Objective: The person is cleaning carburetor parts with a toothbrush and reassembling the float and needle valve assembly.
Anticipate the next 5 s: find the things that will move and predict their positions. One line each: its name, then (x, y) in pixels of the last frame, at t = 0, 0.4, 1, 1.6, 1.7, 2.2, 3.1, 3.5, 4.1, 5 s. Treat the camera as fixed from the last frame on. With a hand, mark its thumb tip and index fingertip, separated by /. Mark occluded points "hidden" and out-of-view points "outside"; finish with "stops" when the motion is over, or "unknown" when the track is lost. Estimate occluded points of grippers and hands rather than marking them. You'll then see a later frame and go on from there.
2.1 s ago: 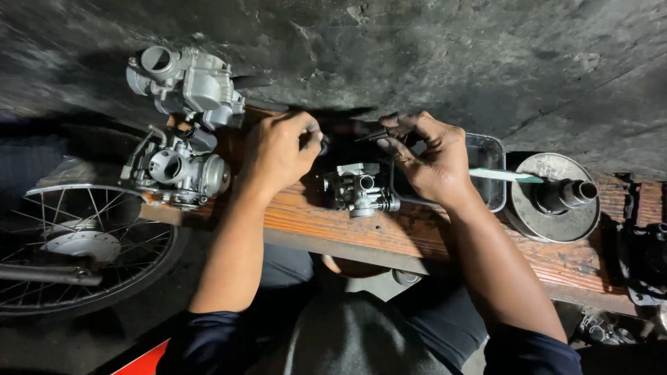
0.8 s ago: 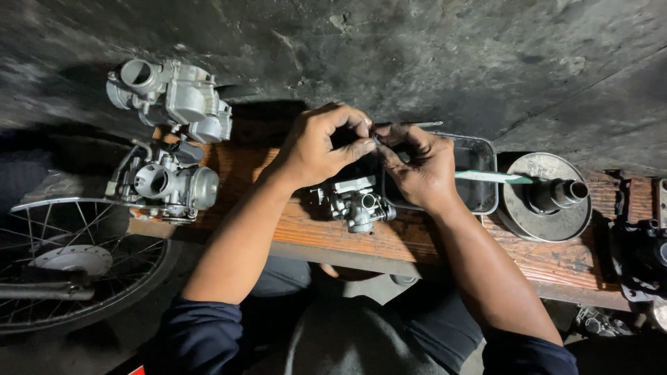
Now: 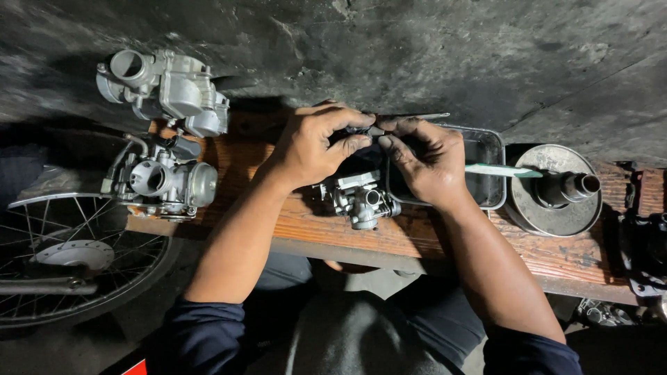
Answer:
cylindrical throttle slide with needle: (375, 131) (375, 131) (377, 131) (382, 133) (383, 133) (409, 125) (387, 136) (386, 138) (406, 164) (388, 180)
small black cap with spring: (352, 130) (351, 130) (350, 126) (354, 128) (353, 128) (340, 122) (342, 111) hidden hidden hidden
left hand: (372, 138)/(376, 129) (364, 136)/(374, 127) (365, 131)/(368, 123) (364, 132)/(365, 126) (362, 132)/(363, 126) (343, 121)/(347, 114) (377, 142)/(371, 136) (379, 153)/(369, 147) (352, 195)/(372, 165) (352, 193)/(372, 178)
right hand: (380, 136)/(380, 127) (384, 136)/(384, 126) (386, 137)/(386, 125) (394, 133)/(396, 131) (394, 133)/(398, 133) (426, 125)/(422, 122) (401, 137)/(401, 134) (393, 146)/(398, 133) (407, 167)/(405, 157) (398, 183)/(393, 173)

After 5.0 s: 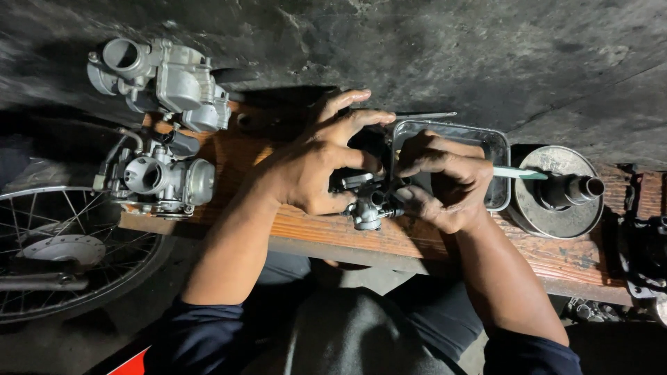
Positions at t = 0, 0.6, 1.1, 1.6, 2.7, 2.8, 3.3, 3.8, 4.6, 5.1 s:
small silver carburetor body: (367, 201) (361, 193) stops
cylindrical throttle slide with needle: (397, 182) (404, 169) (404, 161) (381, 166) (364, 180) stops
left hand: (357, 193)/(378, 178) (335, 184)/(357, 176) (340, 186)/(354, 173) (342, 190)/(360, 157) (341, 194)/(339, 162) (341, 194)/(341, 162) (337, 192)/(351, 159) stops
right hand: (408, 186)/(402, 175) (401, 174)/(408, 163) (402, 166)/(404, 153) (390, 168)/(387, 159) (378, 185)/(370, 185) (377, 186)/(369, 188) (366, 188)/(370, 174) (367, 187)/(369, 171) (364, 188)/(373, 187) (362, 184)/(376, 180)

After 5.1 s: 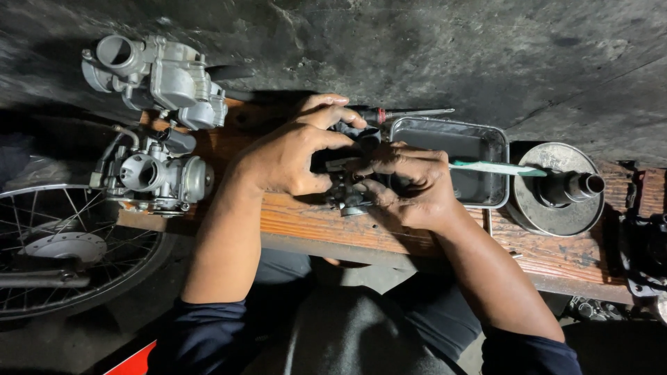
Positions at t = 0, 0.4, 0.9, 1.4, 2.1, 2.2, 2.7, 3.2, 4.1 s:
left hand: (329, 186)/(347, 155) (329, 186)/(346, 158) (328, 187)/(337, 161) (328, 187)/(339, 160) (328, 185)/(344, 160) (328, 184)/(343, 159) (330, 184)/(338, 162) stops

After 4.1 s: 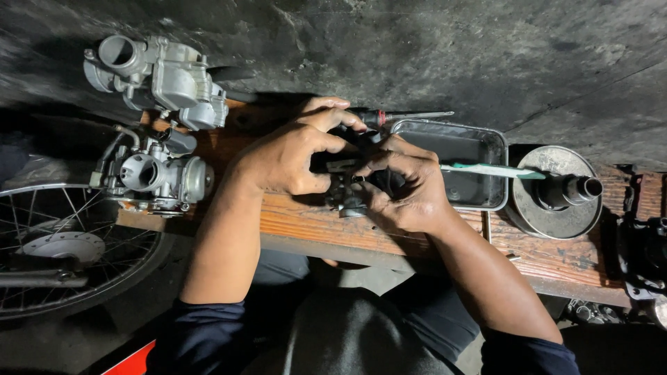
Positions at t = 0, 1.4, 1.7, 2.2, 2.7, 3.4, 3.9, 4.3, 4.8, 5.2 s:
cylindrical throttle slide with needle: (357, 180) (359, 182) (358, 182) (358, 183) (357, 183) (356, 183) hidden hidden hidden (427, 153)
left hand: (330, 185)/(336, 163) (344, 183)/(336, 170) (340, 179)/(339, 169) (345, 178)/(342, 170) (330, 172)/(333, 169) (339, 176)/(359, 163) (338, 178)/(343, 167) (342, 175)/(357, 167) (343, 175)/(351, 169) (342, 177)/(362, 162)
right hand: (361, 181)/(371, 179) (367, 194)/(366, 176) (364, 193)/(362, 176) (370, 188)/(370, 176) (366, 181)/(371, 176) (369, 183)/(370, 178) (367, 196)/(374, 189) (363, 202)/(370, 191) (369, 198)/(369, 190) (432, 164)/(431, 152)

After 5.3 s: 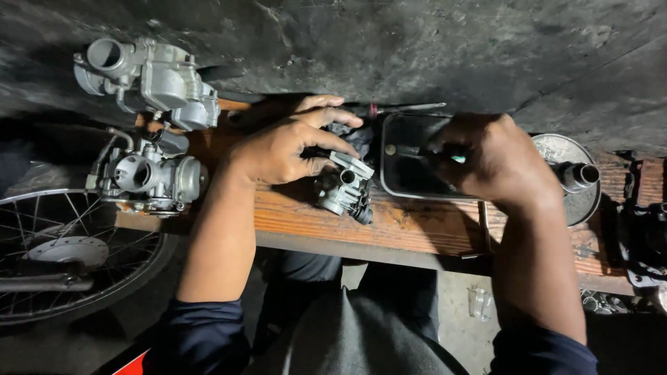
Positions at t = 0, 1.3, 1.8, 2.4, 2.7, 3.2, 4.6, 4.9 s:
green and white toothbrush: (454, 157) (445, 158) (443, 157) (450, 157) (435, 156) (442, 149) (456, 120) (472, 117)
cylindrical throttle slide with needle: hidden hidden hidden (435, 130) (417, 116) (408, 111) (414, 113) (415, 110)
left hand: (337, 171)/(356, 159) (346, 162)/(357, 135) (393, 160)/(408, 131) (429, 148)/(438, 123) (416, 136)/(426, 111) (406, 124)/(426, 102) (421, 136)/(420, 107) (418, 128)/(415, 100)
right hand: (432, 162)/(423, 149) (446, 185)/(477, 179) (455, 170)/(450, 152) (438, 127)/(438, 120) (451, 158)/(459, 138) (461, 162)/(462, 143) (471, 128)/(467, 111) (496, 125)/(498, 120)

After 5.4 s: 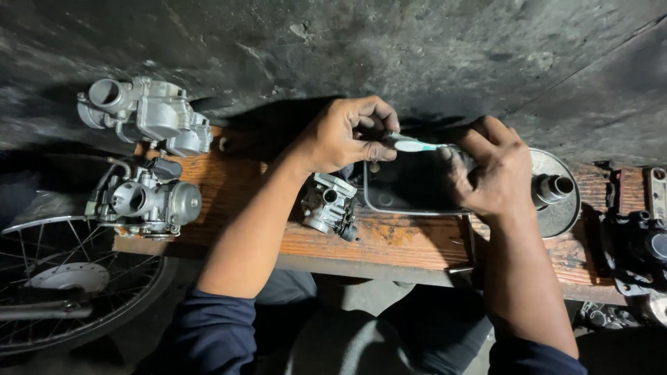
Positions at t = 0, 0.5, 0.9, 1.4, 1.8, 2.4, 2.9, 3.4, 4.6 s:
green and white toothbrush: (436, 147) (433, 147) (457, 136) (441, 143) (426, 153) (454, 140) (432, 145) (451, 138) (430, 139)
left hand: (402, 158)/(397, 129) (404, 163)/(400, 134) (399, 159)/(393, 145) (398, 156)/(397, 139) (397, 160)/(401, 141) (398, 156)/(399, 135) (397, 151)/(403, 135) (395, 146)/(400, 130) (399, 147)/(403, 127)
right hand: (445, 157)/(451, 148) (445, 155)/(452, 149) (472, 143)/(469, 135) (453, 154)/(462, 154) (439, 164)/(443, 156) (462, 143)/(467, 144) (439, 154)/(443, 147) (459, 148)/(460, 144) (441, 145)/(441, 150)

